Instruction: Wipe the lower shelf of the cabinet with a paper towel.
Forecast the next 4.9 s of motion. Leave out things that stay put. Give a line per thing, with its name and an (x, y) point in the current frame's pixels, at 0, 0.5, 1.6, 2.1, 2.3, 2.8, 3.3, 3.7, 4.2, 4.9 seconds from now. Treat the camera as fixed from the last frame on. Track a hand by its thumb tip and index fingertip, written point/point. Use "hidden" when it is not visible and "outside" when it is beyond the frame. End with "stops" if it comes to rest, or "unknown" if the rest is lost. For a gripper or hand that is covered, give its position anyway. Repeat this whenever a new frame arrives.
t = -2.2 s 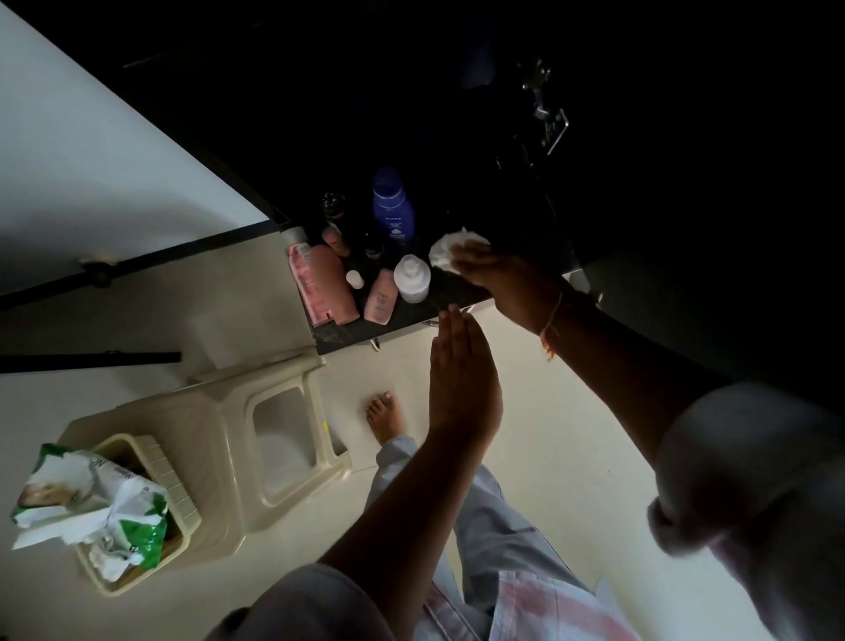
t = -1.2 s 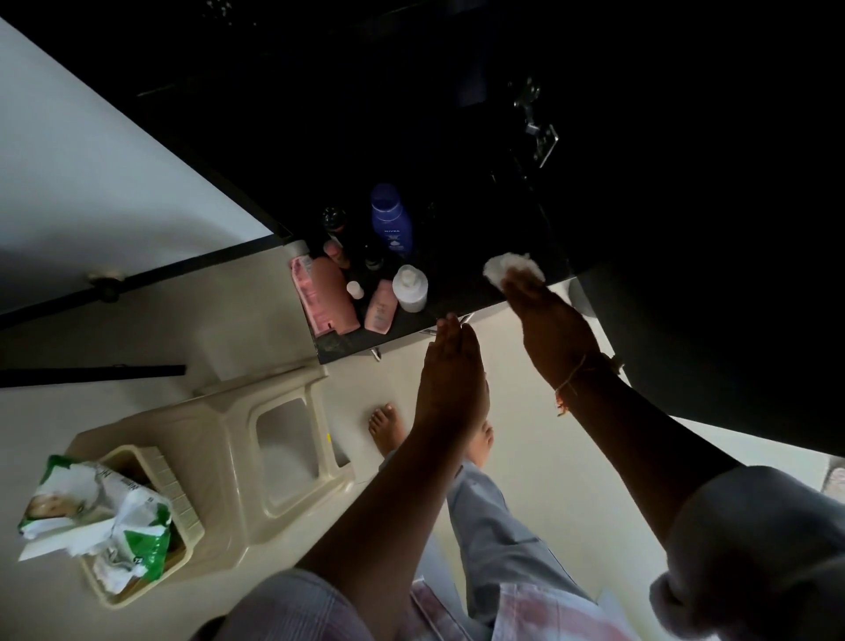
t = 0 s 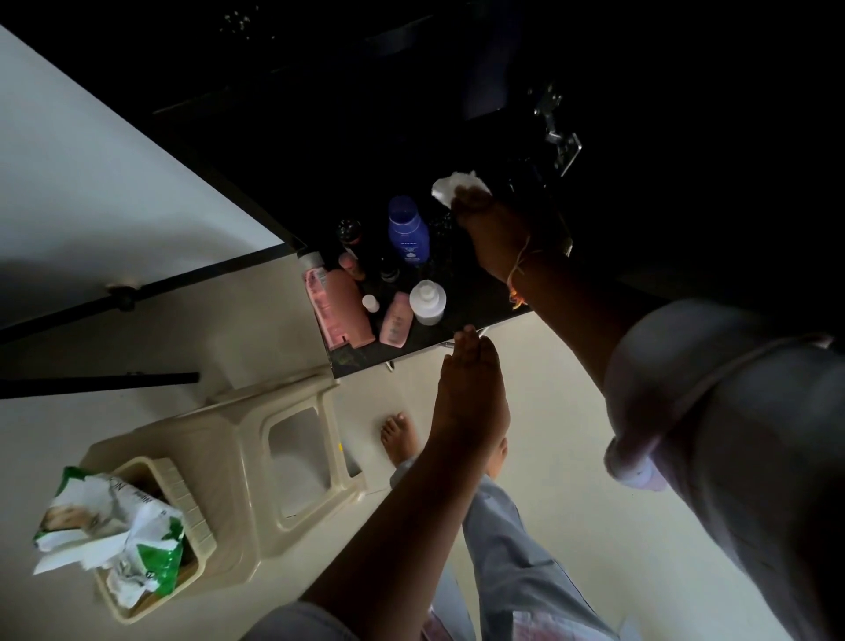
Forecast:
white paper towel: (472, 273) (452, 259) (527, 297) (494, 313) (555, 291) (485, 336) (511, 357) (472, 386) (165, 494) (47, 591)

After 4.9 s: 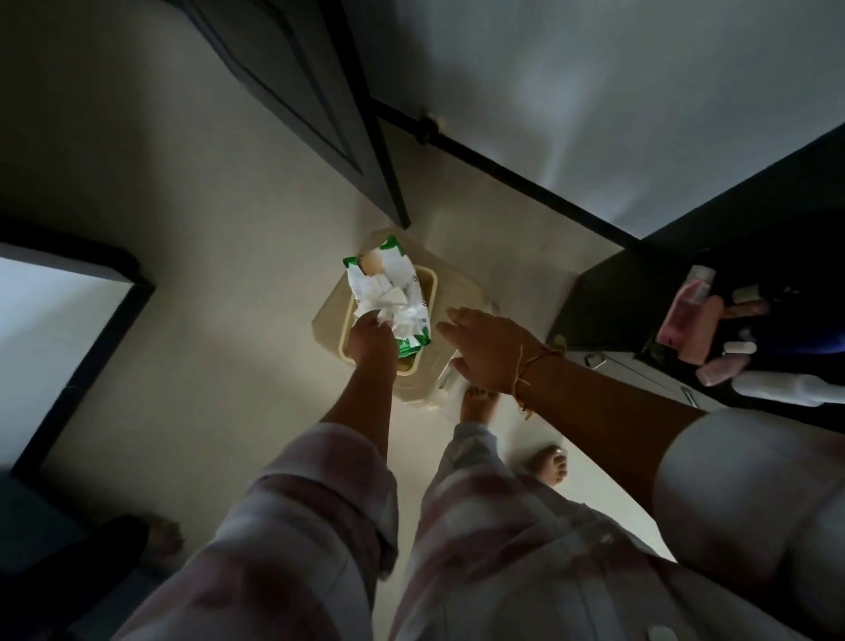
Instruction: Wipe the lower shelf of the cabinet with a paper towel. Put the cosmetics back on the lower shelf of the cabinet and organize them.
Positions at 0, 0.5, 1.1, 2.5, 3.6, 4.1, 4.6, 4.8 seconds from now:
white paper towel: (387, 315) (393, 319) (420, 346) hidden hidden hidden hidden hidden
blue lotion bottle: (812, 344) (812, 344) (812, 344) (812, 346) outside outside outside outside
white bottle: (784, 387) (784, 387) (784, 387) (771, 384) outside outside outside outside
left hand: (386, 324)/(386, 315) (396, 334)/(372, 312) (572, 347)/(567, 311) outside outside outside outside outside
right hand: (450, 358)/(436, 316) (456, 352)/(452, 305) (607, 369)/(626, 327) outside/(833, 401) outside outside outside outside

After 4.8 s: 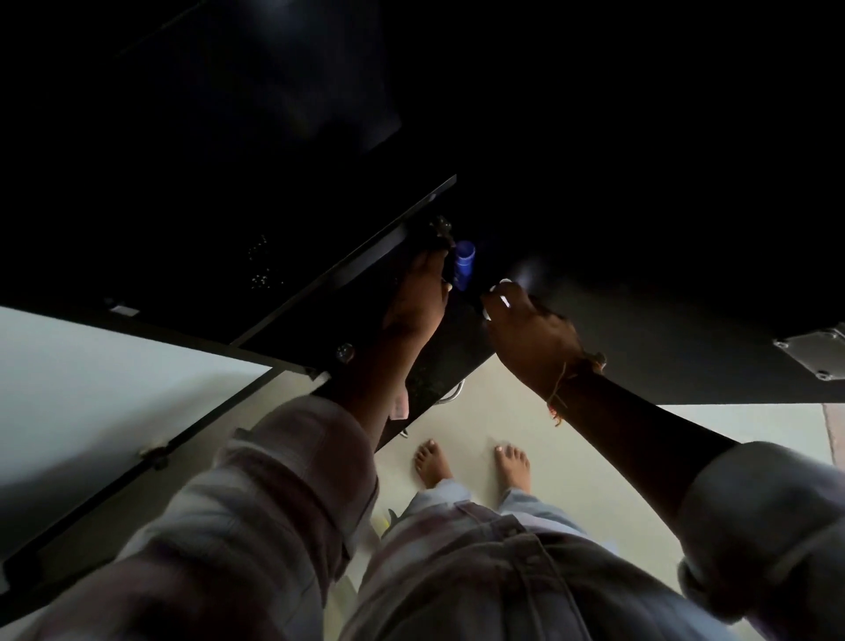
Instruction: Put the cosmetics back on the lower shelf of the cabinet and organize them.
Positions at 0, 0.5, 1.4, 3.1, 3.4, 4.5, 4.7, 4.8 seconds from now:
small pale pink bottle: (400, 403) (400, 403) (396, 399) (483, 327) stops
small dark bottle with shiny cap: hidden (378, 370) (379, 372) (446, 294) stops
left hand: (446, 284)/(443, 247) (361, 343)/(363, 323) (378, 376)/(388, 360) (445, 288)/(444, 277) (451, 288)/(447, 275) (351, 358)/(347, 320) (354, 358)/(351, 325) (356, 367)/(349, 328)
right hand: (495, 322)/(495, 301) (420, 402)/(429, 392) (394, 412)/(389, 370) (484, 327)/(482, 340) (472, 317)/(483, 342) (388, 402)/(377, 372) (380, 404)/(362, 370) (377, 403)/(361, 373)

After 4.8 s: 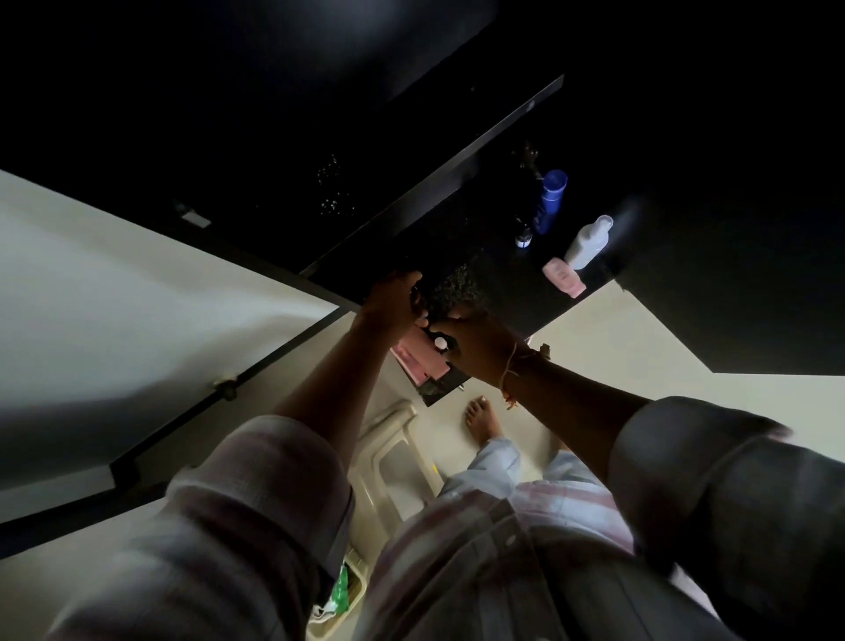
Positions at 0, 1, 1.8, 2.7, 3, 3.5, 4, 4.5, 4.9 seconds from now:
dark patterned bottle: (417, 297) (499, 253) (522, 238) stops
tiny bottle with white cap: (441, 344) (548, 297) (556, 284) stops
clear bottle of pink liquid: (409, 363) (409, 363) (409, 363) (409, 363) (409, 363) (380, 341) (407, 365) (493, 338) (491, 276)
salmon pink tube: (428, 354) (428, 354) (428, 354) (428, 354) (428, 354) (413, 345) (458, 359) (536, 324) (530, 307)
left hand: (423, 311)/(416, 269) (507, 259)/(503, 237) (532, 251)/(517, 214) (382, 318)/(391, 322) (402, 363)/(388, 365) (422, 367)/(415, 373) (431, 384)/(427, 400) (498, 353)/(499, 362) (487, 299)/(494, 294)
right hand: (444, 350)/(428, 318) (547, 299)/(547, 283) (555, 293)/(551, 269) (447, 361)/(454, 351) (431, 361)/(445, 348) (424, 361)/(438, 345) (476, 378)/(487, 371) (535, 347)/(544, 348) (521, 325)/(536, 327)

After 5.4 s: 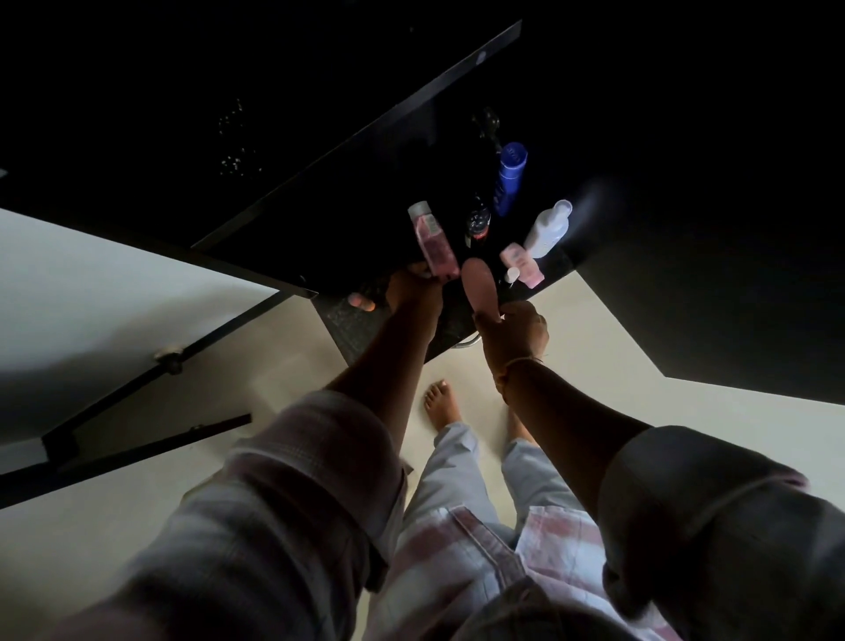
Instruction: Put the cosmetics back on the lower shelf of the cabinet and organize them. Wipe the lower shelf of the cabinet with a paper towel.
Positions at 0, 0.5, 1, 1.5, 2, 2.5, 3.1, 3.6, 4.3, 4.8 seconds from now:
small orange cosmetic stick: (360, 303) (360, 303) (352, 301) (454, 259) (491, 246) (494, 244) (497, 241) (497, 241) (497, 241) hidden
left hand: (442, 281)/(439, 278) (415, 308)/(411, 293) (369, 304)/(363, 292) (447, 258)/(434, 247) (489, 241)/(484, 228) (493, 235)/(492, 220) (472, 263)/(470, 243) (435, 381)/(412, 357) (263, 598)/(268, 591) (238, 598)/(222, 586)
right hand: (482, 308)/(497, 308) (476, 308)/(501, 304) (480, 308)/(507, 302) (492, 309)/(512, 295) (497, 307)/(521, 299) (493, 300)/(516, 291) (497, 303)/(517, 297) (472, 344)/(487, 333) (270, 561)/(268, 515) (251, 614)/(241, 573)

